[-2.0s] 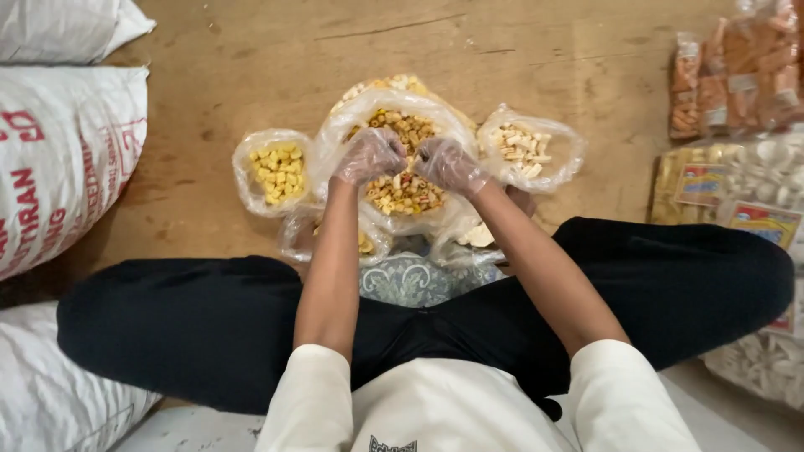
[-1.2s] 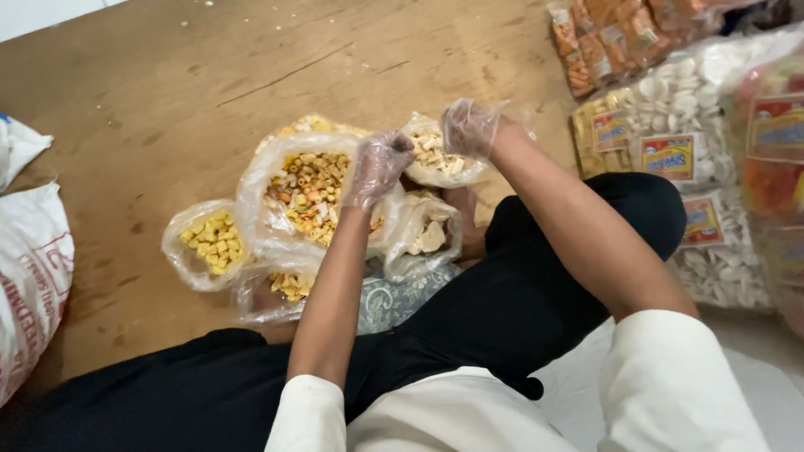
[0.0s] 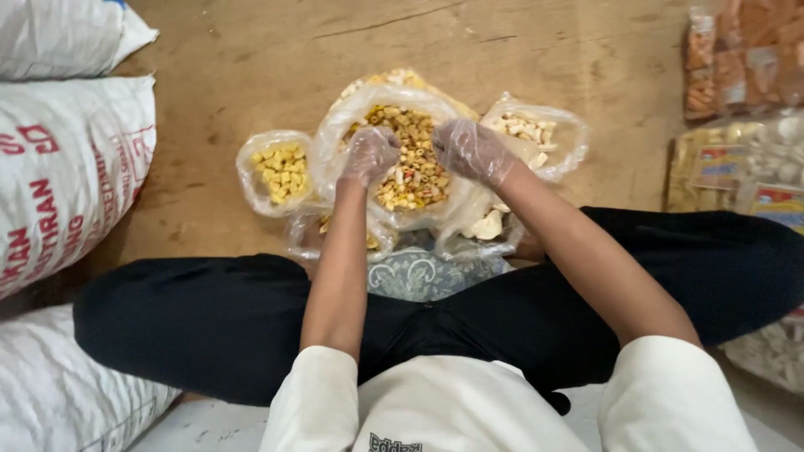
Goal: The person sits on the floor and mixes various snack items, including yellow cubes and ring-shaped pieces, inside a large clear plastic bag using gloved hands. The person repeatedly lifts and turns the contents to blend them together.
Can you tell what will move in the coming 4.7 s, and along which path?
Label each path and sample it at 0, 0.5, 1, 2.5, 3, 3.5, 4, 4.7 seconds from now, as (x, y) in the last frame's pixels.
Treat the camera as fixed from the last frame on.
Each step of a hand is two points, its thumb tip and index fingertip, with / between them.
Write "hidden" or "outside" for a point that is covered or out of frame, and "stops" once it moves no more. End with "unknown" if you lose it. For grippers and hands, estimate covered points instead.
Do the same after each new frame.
mixed snack pieces: (404, 158) (388, 142) (383, 141) (403, 189) (403, 189) (403, 189) (403, 189) (402, 153)
left hand: (395, 154)/(398, 152) (380, 166)/(378, 170) (387, 167)/(384, 170) (445, 176)/(445, 161) (495, 170)/(497, 167) (479, 163)/(490, 152) (420, 158)/(421, 150) (387, 169)/(395, 171)
right hand: (456, 114)/(460, 122) (405, 151)/(408, 155) (401, 157)/(402, 158) (476, 148)/(478, 140) (562, 132)/(556, 125) (561, 130)/(566, 119) (459, 138)/(458, 132) (432, 180)/(429, 157)

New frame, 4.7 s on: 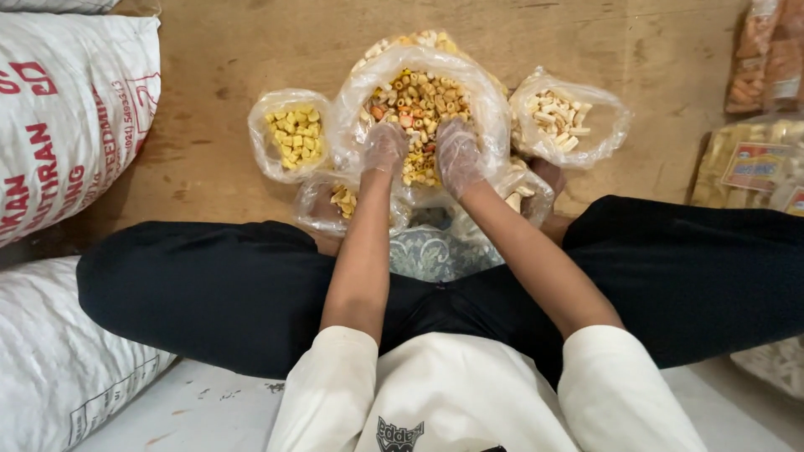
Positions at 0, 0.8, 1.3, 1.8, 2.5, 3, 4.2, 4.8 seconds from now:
mixed snack pieces: (418, 121) (411, 116) (409, 115) (422, 120) (420, 120) (420, 104) (409, 99) (398, 114)
yellow curly cracker: hidden hidden hidden hidden (412, 131) (406, 166) stops
left hand: (398, 137)/(405, 139) (386, 130)/(387, 131) (382, 122)/(369, 111) (417, 125)/(411, 81) (408, 97)/(380, 101) (432, 119)/(421, 100) (404, 116)/(409, 106) (387, 111)/(390, 114)
right hand: (443, 152)/(443, 128) (448, 155)/(447, 146) (447, 145)/(446, 138) (441, 155)/(445, 139) (443, 156)/(445, 124) (440, 144)/(447, 122) (427, 133)/(433, 120) (408, 104)/(414, 78)

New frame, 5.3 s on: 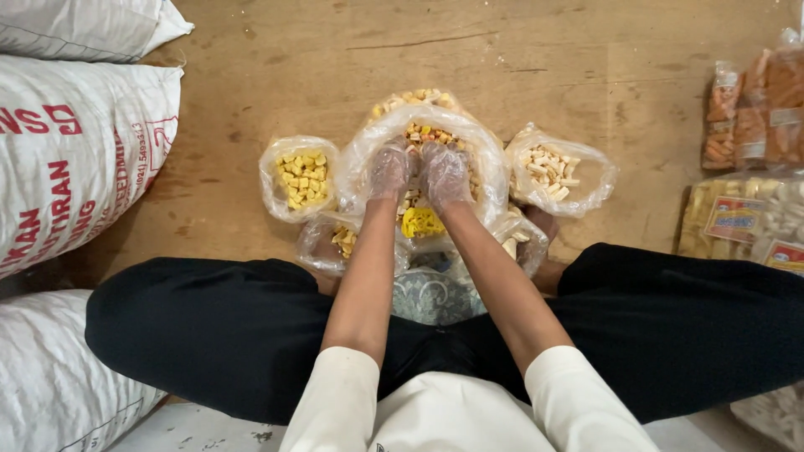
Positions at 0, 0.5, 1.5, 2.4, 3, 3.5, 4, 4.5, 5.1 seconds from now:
mixed snack pieces: (418, 163) (419, 168) (435, 187) (435, 187) (435, 187) (435, 187) (443, 178) (442, 175) (449, 185)
left hand: (419, 150)/(409, 154) (408, 157)/(407, 159) (416, 157)/(413, 155) (484, 258)/(483, 256) (487, 244)/(474, 246) (441, 189)/(436, 193) (416, 187)/(415, 191) (422, 199)/(422, 196) (431, 191)/(426, 189)
right hand: (424, 163)/(426, 157) (431, 165)/(431, 167) (466, 131)/(463, 138) (508, 249)/(516, 251) (507, 232)/(516, 233) (475, 190)/(478, 185) (460, 172)/(460, 169) (454, 172)/(454, 160) (460, 159)/(459, 157)

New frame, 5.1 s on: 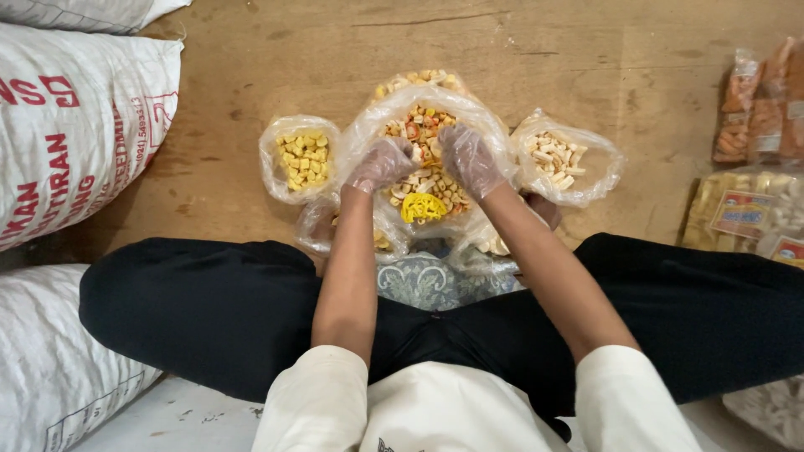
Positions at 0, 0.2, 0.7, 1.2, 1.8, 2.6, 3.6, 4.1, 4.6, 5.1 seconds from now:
mixed snack pieces: (422, 159) (419, 168) (419, 168) (419, 168) (419, 168) (426, 158) (395, 140) stops
left hand: (418, 172)/(414, 170) (427, 164)/(422, 159) (476, 172)/(473, 166) (518, 161)/(508, 161) (490, 154)/(498, 151) (400, 155)/(395, 166) (426, 174)/(423, 166) (494, 168)/(492, 170) (523, 155)/(519, 165) (475, 144)/(478, 146)
right hand: (451, 140)/(450, 137) (470, 127)/(469, 131) (553, 114)/(558, 118) (592, 138)/(596, 133) (556, 138)/(554, 141) (441, 158)/(441, 161) (462, 161)/(463, 156) (555, 152)/(568, 161) (585, 176)/(598, 179) (583, 126)/(595, 129)

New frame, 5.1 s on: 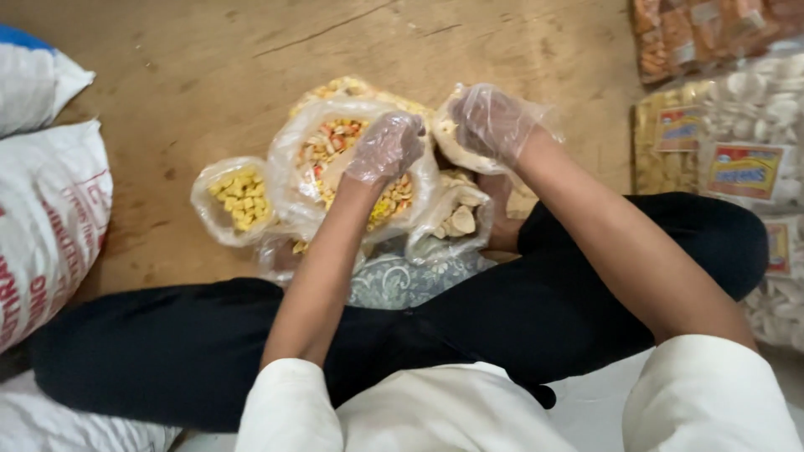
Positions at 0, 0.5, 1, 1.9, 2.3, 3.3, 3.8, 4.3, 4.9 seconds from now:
mixed snack pieces: (342, 163) (342, 163) (342, 163) (342, 163) (342, 163) (342, 163) (342, 163) (323, 155) (324, 149)
left hand: (410, 135)/(414, 135) (364, 189)/(361, 195) (363, 186)/(354, 190) (348, 204)/(351, 208) (364, 208)/(364, 210) (357, 197)/(351, 198) (337, 207)/(342, 207) (342, 177)/(335, 183) (347, 179)/(344, 178)
right hand: (509, 88)/(520, 87) (408, 135)/(419, 142) (380, 136)/(395, 140) (365, 141)/(373, 147) (381, 141)/(386, 148) (396, 148)/(400, 157) (397, 150)/(408, 155) (370, 173)/(366, 171) (364, 169)/(364, 170)

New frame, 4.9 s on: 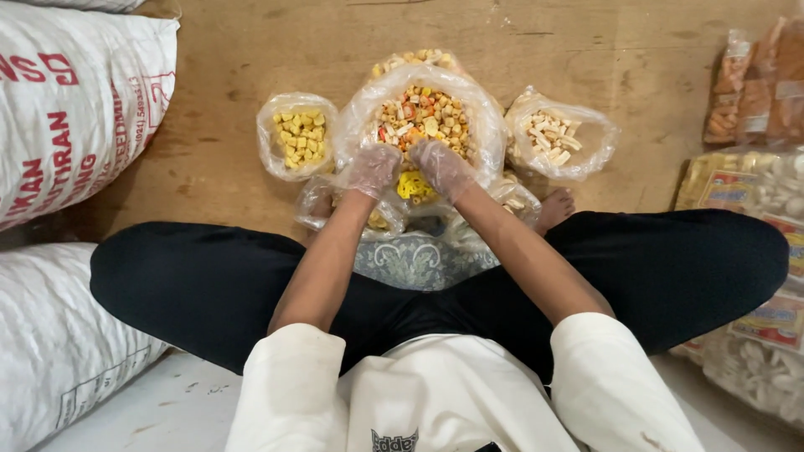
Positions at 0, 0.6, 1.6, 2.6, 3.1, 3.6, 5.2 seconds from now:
mixed snack pieces: (422, 129) (413, 170) (413, 170) (395, 161) (392, 160) (403, 156) (381, 173)
left hand: (402, 164)/(399, 161) (423, 161)/(419, 154) (489, 182)/(496, 166) (368, 188)/(371, 186) (371, 195)/(372, 195) (380, 172)/(383, 167) (479, 178)/(478, 176)
right hand: (425, 158)/(422, 160) (458, 154)/(456, 142) (538, 162)/(546, 157) (416, 187)/(421, 193) (416, 192)/(416, 190) (413, 185)/(414, 186) (511, 156)/(515, 167)

